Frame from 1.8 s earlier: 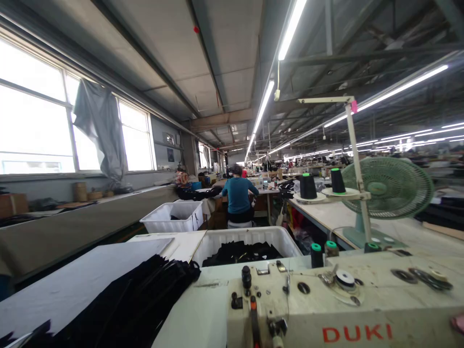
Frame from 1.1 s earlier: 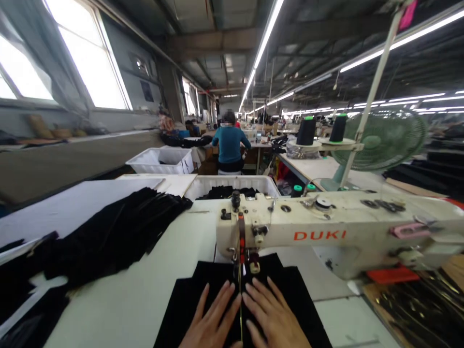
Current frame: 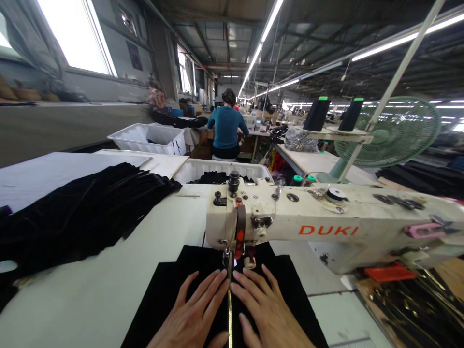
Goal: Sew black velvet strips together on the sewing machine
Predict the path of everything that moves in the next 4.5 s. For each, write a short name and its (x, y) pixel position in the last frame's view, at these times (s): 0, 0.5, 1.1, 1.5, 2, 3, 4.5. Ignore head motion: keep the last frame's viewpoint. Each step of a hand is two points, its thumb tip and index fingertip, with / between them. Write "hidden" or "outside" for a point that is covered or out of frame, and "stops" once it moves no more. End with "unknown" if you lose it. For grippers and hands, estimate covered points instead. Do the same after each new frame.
black velvet panels joined by a gold zipper: (230, 304) (230, 301) (231, 294) (230, 288) (230, 328) (228, 333) (226, 289)
left hand: (221, 323)/(232, 283) (227, 330)/(234, 283) (223, 313)/(231, 273) (220, 309)/(231, 268) outside/(234, 296) outside outside/(234, 325)
right hand: (252, 311)/(228, 285) (253, 310)/(228, 282) (251, 295)/(228, 269) (250, 289)/(227, 266) (237, 325)/(231, 292) outside (230, 315)/(225, 316)

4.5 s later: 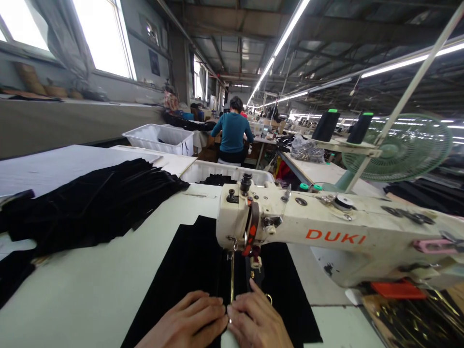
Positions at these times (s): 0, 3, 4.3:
black velvet panels joined by a gold zipper: (229, 288) (214, 247) (212, 256)
left hand: (220, 346)/(236, 324) (214, 283)/(236, 269) (211, 281)/(235, 268)
right hand: (232, 314)/(227, 315) (244, 250)/(237, 246) (238, 267)/(235, 267)

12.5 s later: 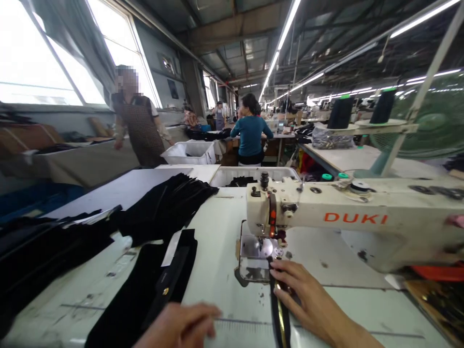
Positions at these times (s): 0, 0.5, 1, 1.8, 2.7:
black velvet panel with white strip: (151, 290) (201, 278) (235, 280) (232, 275) (230, 266)
black zipper with gold teeth: (280, 309) (271, 304) (272, 298) (268, 291) (266, 276)
right hand: (276, 292)/(268, 275) (275, 297)/(264, 273) (270, 296)/(264, 270) (278, 295)/(262, 271) (266, 261)/(261, 247)

